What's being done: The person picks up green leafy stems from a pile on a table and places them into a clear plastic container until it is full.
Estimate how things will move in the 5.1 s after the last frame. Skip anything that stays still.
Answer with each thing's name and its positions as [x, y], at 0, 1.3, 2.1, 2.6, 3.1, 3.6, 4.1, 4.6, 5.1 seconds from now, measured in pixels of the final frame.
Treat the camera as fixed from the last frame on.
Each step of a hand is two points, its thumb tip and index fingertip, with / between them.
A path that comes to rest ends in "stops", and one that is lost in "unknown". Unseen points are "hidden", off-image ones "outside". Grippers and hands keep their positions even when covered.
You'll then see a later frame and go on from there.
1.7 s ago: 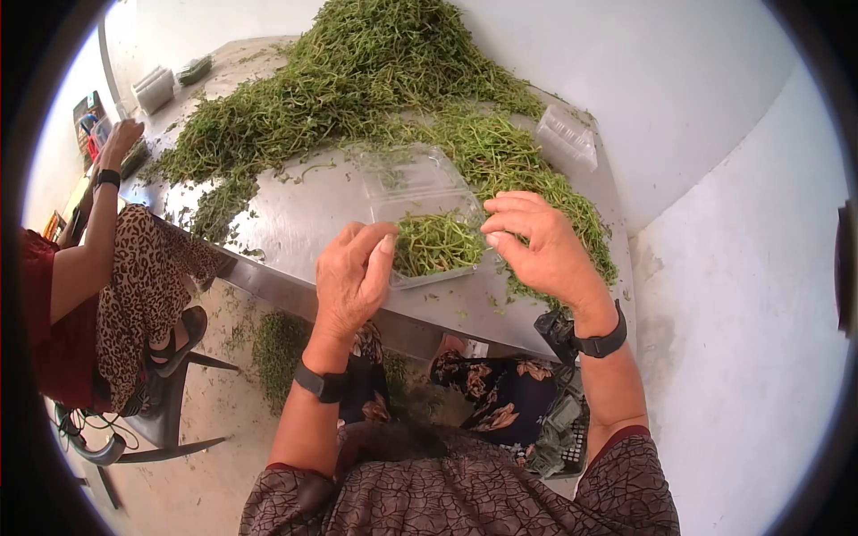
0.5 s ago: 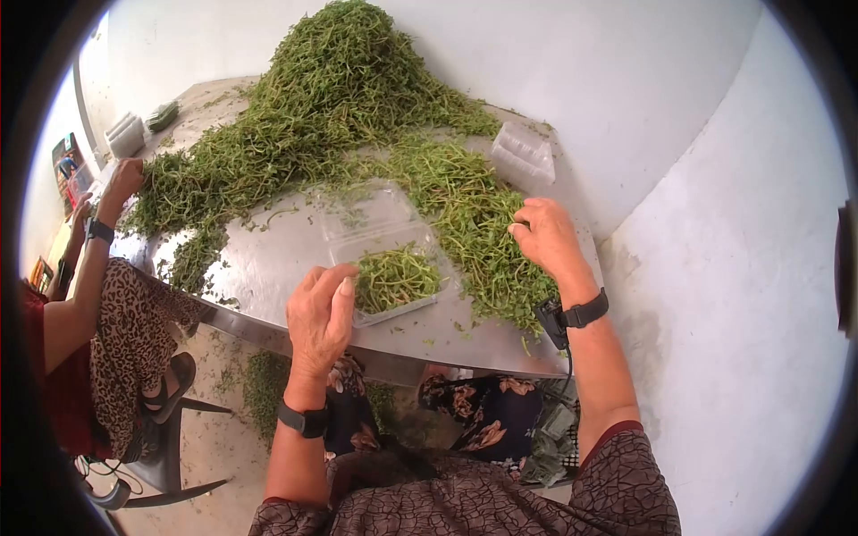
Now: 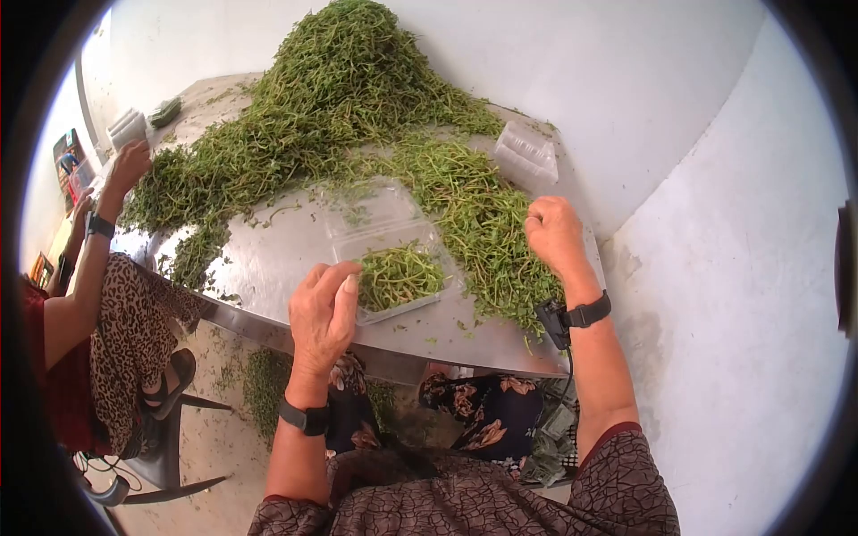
thin pale green stem: hidden hidden hidden hidden hidden hidden [537, 195] [501, 199] [420, 231]
right hand: [532, 220]/[532, 225] [458, 254]/[458, 252] [453, 272]/[459, 268] [435, 278]/[440, 277] [509, 220]/[508, 208] [516, 223]/[517, 224] [540, 193]/[540, 192] [503, 204]/[494, 204] [450, 238]/[449, 237]

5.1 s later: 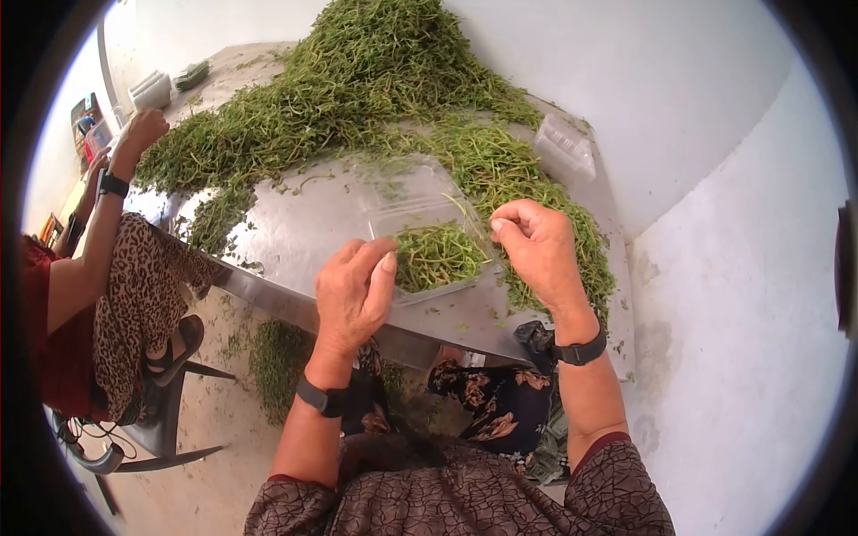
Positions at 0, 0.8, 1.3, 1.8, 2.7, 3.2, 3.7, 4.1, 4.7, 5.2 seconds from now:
thin pale green stem: [464, 213] [453, 233] [437, 224] [437, 224] hidden hidden hidden hidden hidden hidden
left hand: [387, 256]/[391, 246] [390, 258]/[393, 247] [385, 253]/[393, 236] [460, 273]/[450, 240] [463, 303]/[452, 269] [483, 307]/[462, 270] [476, 293]/[461, 255] [463, 296]/[442, 253] [462, 316]/[435, 271] [475, 299]/[451, 261]
right hand: [494, 224]/[492, 222] [473, 264]/[470, 256] [489, 292]/[496, 258] [492, 311]/[506, 272] [500, 313]/[505, 289] [501, 313]/[507, 283] [501, 316]/[508, 283] [499, 318]/[506, 285] stops

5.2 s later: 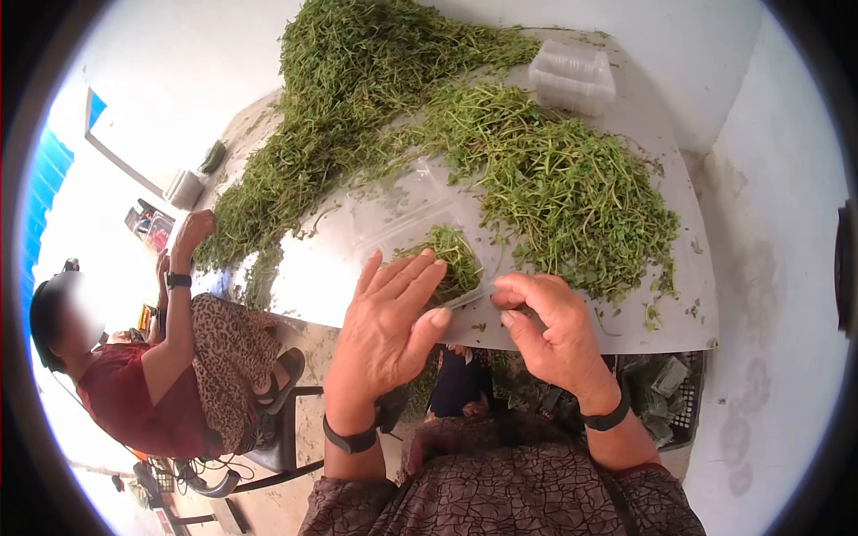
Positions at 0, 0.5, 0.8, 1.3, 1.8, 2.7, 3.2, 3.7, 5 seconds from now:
clear plastic clamshell container with green stems: [421, 233] [421, 233] [421, 233] [421, 233] [421, 233] [430, 257] [420, 261] [418, 261] [426, 253]
left hand: [452, 309]/[438, 265] [466, 302]/[452, 253] [429, 328]/[420, 279] [409, 336]/[391, 281] [418, 331]/[409, 298] [422, 352]/[414, 312] [427, 356]/[416, 311] [422, 350]/[411, 323] [344, 304]/[366, 271]
right hand: [510, 316]/[500, 282] [508, 319]/[499, 284] [509, 318]/[498, 284] [508, 316]/[496, 283] [515, 311]/[502, 277] [456, 351]/[438, 279] [447, 352]/[425, 288] [466, 355]/[443, 307] [590, 163]/[584, 151]

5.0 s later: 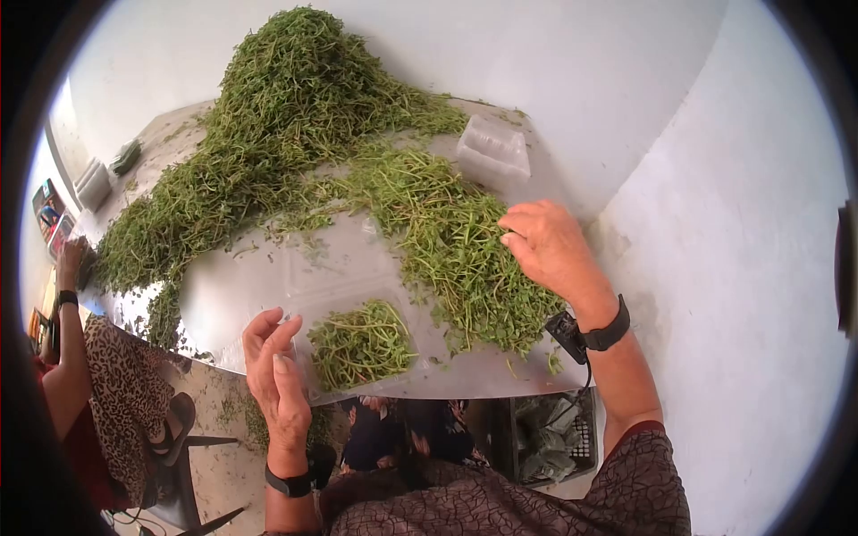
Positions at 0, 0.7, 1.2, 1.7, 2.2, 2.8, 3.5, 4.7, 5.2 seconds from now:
right hand: [510, 238]/[505, 227] [480, 223]/[468, 223] [480, 226]/[469, 222] [484, 233]/[477, 223] [382, 313]/[363, 307] [356, 330]/[336, 324] [352, 360]/[339, 349] [469, 209]/[467, 211] [483, 200]/[480, 197]

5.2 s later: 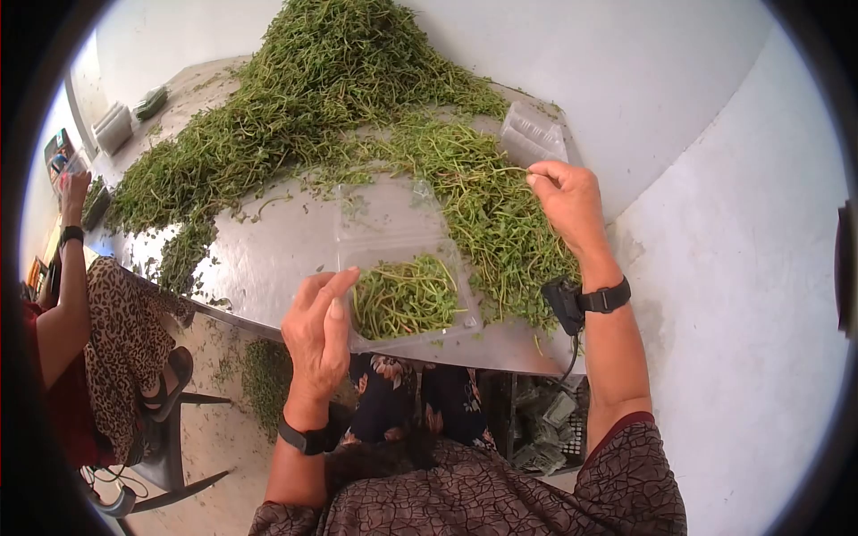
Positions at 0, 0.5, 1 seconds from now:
curved green leafy stem: [511, 170] [508, 179] [471, 210]
right hand: [531, 178]/[528, 176] [537, 184]/[533, 181] [506, 208]/[501, 197]

